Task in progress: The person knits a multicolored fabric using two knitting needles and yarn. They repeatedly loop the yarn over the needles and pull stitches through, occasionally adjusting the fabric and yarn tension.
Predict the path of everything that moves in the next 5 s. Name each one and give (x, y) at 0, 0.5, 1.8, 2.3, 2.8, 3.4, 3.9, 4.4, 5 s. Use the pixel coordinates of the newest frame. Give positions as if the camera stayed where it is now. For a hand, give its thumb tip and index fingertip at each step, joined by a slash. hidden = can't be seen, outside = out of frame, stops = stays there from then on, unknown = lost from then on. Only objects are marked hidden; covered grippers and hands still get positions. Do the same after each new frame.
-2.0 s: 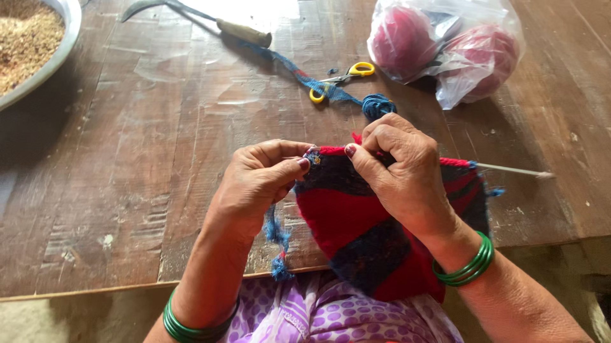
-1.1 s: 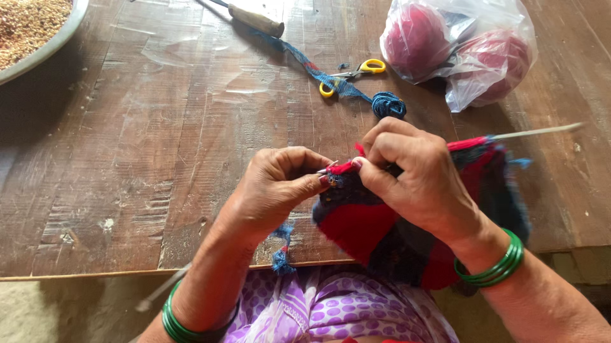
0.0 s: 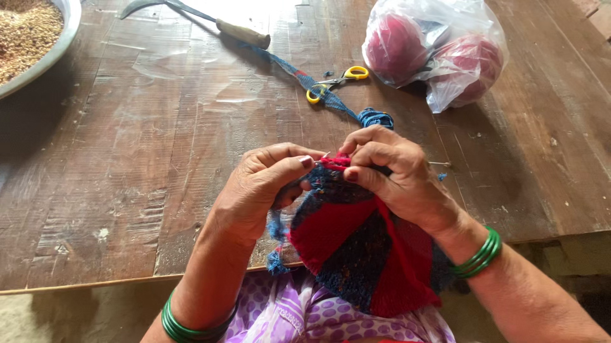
red and blue knitted fabric: (368, 238) (372, 233) (366, 234) (367, 238) (363, 230) (372, 226) (376, 226) (387, 229) (383, 227)
metal knitting needle: (344, 162) (420, 179) (378, 170) (390, 166) (393, 165) (404, 159) (418, 159) (410, 158) (395, 160)
metal knitting needle: (325, 156) (235, 244) (316, 152) (304, 151) (285, 140) (310, 146) (302, 151) (197, 269) (328, 155)
red yarn strand: (336, 160) hidden hidden hidden hidden (332, 152) (329, 157) (340, 161) (352, 154)
left hand: (305, 162)/(320, 161) (308, 150)/(304, 149) (316, 156)/(324, 160) (312, 159)/(315, 162) (292, 149)/(294, 152) (299, 158)/(306, 155) (291, 157)/(299, 157) (316, 172)/(320, 167) (326, 169)/(326, 166)
right hand: (341, 176)/(347, 166) (338, 158)/(349, 159) (346, 163)/(357, 174) (328, 158)/(335, 160) (334, 162)/(328, 147) (352, 156)/(346, 147) (349, 160)/(346, 150) (356, 166)/(351, 157) (367, 150)/(361, 150)

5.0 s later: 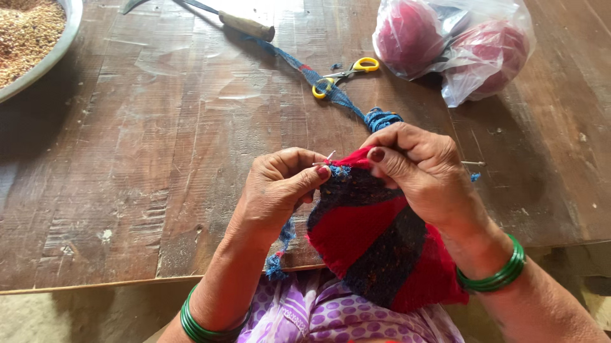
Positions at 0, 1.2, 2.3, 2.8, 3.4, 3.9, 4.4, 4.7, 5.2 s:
red and blue knitted fabric: (387, 233) (384, 239) (387, 242) (382, 241) (386, 246) (377, 246) (378, 245) (376, 242) (370, 241)
metal knitting needle: (401, 163) (361, 168) (363, 174) (361, 168) (364, 171) (367, 174) (422, 175) (420, 181) (408, 175)
metal knitting needle: (329, 157) (329, 162) (345, 168) (337, 162) (343, 166) (348, 170) (236, 250) (248, 251) (202, 234)
red yarn strand: (355, 156) (360, 163) (368, 168) (365, 163) (352, 178) (371, 168) hidden hidden hidden
left hand: (327, 172)/(328, 168) (326, 176)/(327, 175) (337, 183)/(341, 180) (331, 175)/(334, 173) (342, 185)/(349, 183) (333, 183)/(342, 180) (320, 166)/(319, 166) (317, 162)/(315, 156) (313, 157)/(313, 158)
right hand: (371, 152)/(365, 152) (372, 172)/(376, 173) (370, 143)/(397, 162) (363, 178)/(375, 173) (352, 164)/(361, 160) (357, 187)/(364, 178) (349, 175)/(354, 172) (341, 155)/(348, 154) (336, 154)/(344, 157)

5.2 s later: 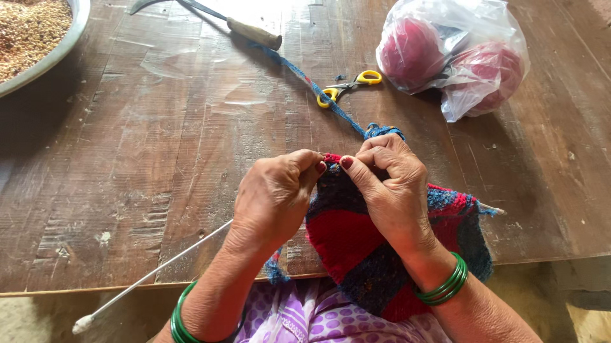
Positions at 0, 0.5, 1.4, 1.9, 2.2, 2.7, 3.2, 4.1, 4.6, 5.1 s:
red and blue knitted fabric: (377, 248) (380, 249) (399, 247) (393, 250) (396, 252) (378, 230) (373, 227) (388, 233) (392, 234) (411, 231)
metal knitting needle: (415, 184) (420, 183) (422, 172) (404, 179) (406, 177) (373, 166) (371, 160) (392, 168) (406, 166) (429, 171)
metal knitting needle: (210, 236) (190, 291) (230, 241) (347, 173) (244, 266) hidden hidden (324, 156) (330, 149) (362, 155)
red yarn strand: hidden hidden hidden hidden hidden (334, 162) (370, 219) (353, 165) (353, 159) (387, 153)
left hand: (323, 163)/(322, 164) (318, 161)/(323, 157) (336, 189)/(331, 178) (341, 192)/(343, 184) (331, 185)/(334, 178) (283, 156)/(284, 151) (284, 155)/(283, 153) (324, 171)/(327, 168) (328, 160)/(330, 159) (358, 167)/(362, 165)
right hand: (345, 161)/(352, 164) (354, 164)/(360, 167) (361, 185)/(364, 185) (362, 182)/(369, 189) (355, 181)/(358, 179) (350, 177)/(358, 152) (389, 160)/(398, 149) (369, 150)/(384, 160) (371, 170)/(371, 165) (397, 131)/(419, 157)

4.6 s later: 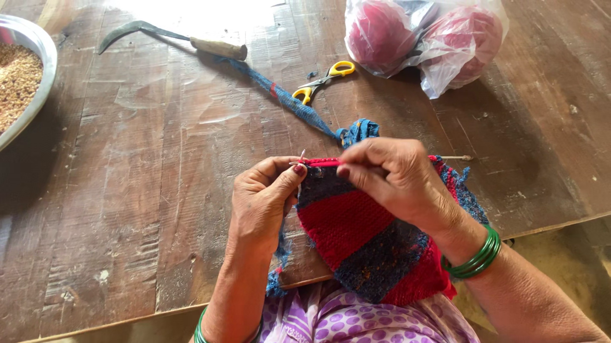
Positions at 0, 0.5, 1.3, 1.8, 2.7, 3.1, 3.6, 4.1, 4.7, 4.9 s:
red and blue knitted fabric: (377, 233) (395, 228) (416, 240) (407, 227) (403, 232) (414, 219) (430, 212) (429, 205) stops
metal knitting needle: (382, 160) (406, 162) (476, 160) (424, 162) (458, 177) (467, 155) (471, 137) (464, 139) (464, 142) (462, 144)
metal knitting needle: (302, 157) (335, 157) (339, 163) (342, 166) hidden hidden (202, 298) (209, 290) (203, 289) (205, 203)
red yarn strand: (325, 164) (354, 153) (431, 241) (358, 166) hidden hidden hidden hidden hidden hidden
left hand: (301, 169)/(304, 166) (332, 171)/(338, 167) (358, 173)/(355, 180) (335, 160)/(343, 163) (349, 153)/(344, 156) (322, 167)/(329, 170) (315, 189)/(311, 186) (270, 178)/(283, 140) (280, 203)/(283, 195) (277, 191)/(273, 187)
right hand: (344, 172)/(344, 166) (362, 128)/(392, 149) (329, 185)/(345, 173) (372, 172)/(376, 167) (362, 154)/(372, 157) (380, 140)/(394, 147) (385, 117)/(408, 129) (384, 110)/(405, 121) (388, 114)/(406, 129) (387, 119)/(404, 130)

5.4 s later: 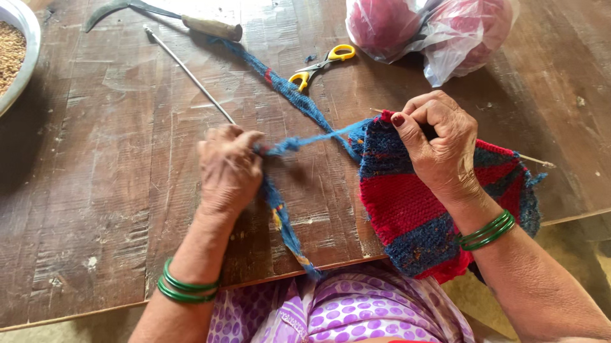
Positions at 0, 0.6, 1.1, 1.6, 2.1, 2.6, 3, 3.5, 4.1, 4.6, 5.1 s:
red and blue knitted fabric: (432, 202) (427, 219) (483, 214) (463, 196) (415, 206) (310, 217) (270, 232) (270, 228) (238, 229) (228, 232) (237, 240)
metal knitting needle: (468, 141) (463, 150) (441, 177) (434, 190) (401, 196) (255, 186) (197, 222) (211, 235) (243, 221) (208, 221) (211, 217)
metal knitting needle: (199, 86) (202, 87) (202, 87) (202, 87) (202, 87) (202, 87) (202, 87) (202, 87) (197, 100) (325, 127) (319, 123)
ball of blue yarn: (357, 141) (357, 141) (357, 141) (357, 141) (357, 141) (357, 141) (361, 123) (491, 87) (468, 105) stops
red yarn strand: hidden hidden hidden hidden (429, 271) (386, 254) stops
left hand: (260, 150)/(260, 139) (304, 159)/(315, 142) (376, 250)/(393, 228) (416, 269)/(419, 254) (384, 277)/(391, 267) (348, 270)/(351, 256) (335, 288)/(337, 269) (337, 307)/(340, 286) (360, 231)/(371, 219) (316, 201)/(322, 190) (320, 194)/(324, 185)
right hand: (392, 114)/(411, 127) (388, 137)/(408, 152) (390, 227)/(400, 229) (406, 273)/(433, 264) (405, 238)/(396, 208) (367, 316)/(350, 298) (344, 163)/(330, 152) (411, 98)/(413, 96) (260, 136)/(265, 134) (409, 163)/(414, 161) (331, 140)/(340, 132)

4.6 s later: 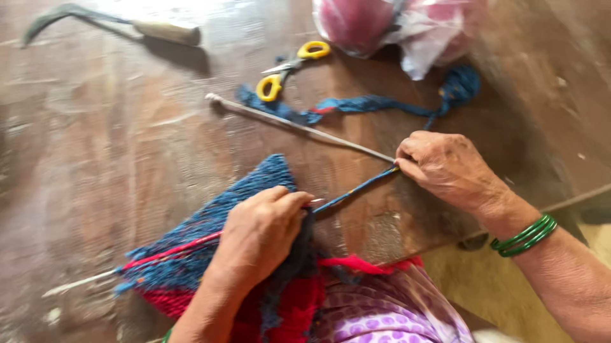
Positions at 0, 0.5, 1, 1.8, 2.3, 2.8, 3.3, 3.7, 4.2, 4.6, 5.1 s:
red and blue knitted fabric: (210, 257) (220, 264) (241, 273) (293, 260) (278, 230) (281, 231) (247, 284) (252, 282) (253, 283) (261, 285) (262, 283)
metal knitting needle: (186, 248) (190, 242) (189, 238) (168, 307) (265, 135) (269, 136) (98, 293) (158, 295) (157, 295) (153, 306) (161, 306)
metal knitting needle: (307, 131) (300, 126) (364, 92) (319, 155) (274, 194) (382, 131) (602, 180) (542, 139) (448, 101) (428, 133) (440, 139)
left hand: (303, 213)/(309, 200) (306, 205)/(310, 194) (297, 198)/(296, 187) (296, 147)/(294, 140) (267, 139)/(267, 139) (268, 143)/(271, 143) (272, 181)/(275, 174) (283, 202)/(287, 193) (283, 199)/(288, 192) (280, 194)/(286, 189) (290, 203)/(293, 195)
right hand: (399, 162)/(404, 159) (315, 143)/(323, 134) (368, 94)/(358, 92) (334, 221)/(324, 210) (330, 236)/(337, 234) (398, 182)/(396, 186) (502, 119)/(502, 125) (563, 97)/(549, 115) (470, 73)/(458, 81) (428, 122)/(416, 129) (437, 131)/(424, 135)

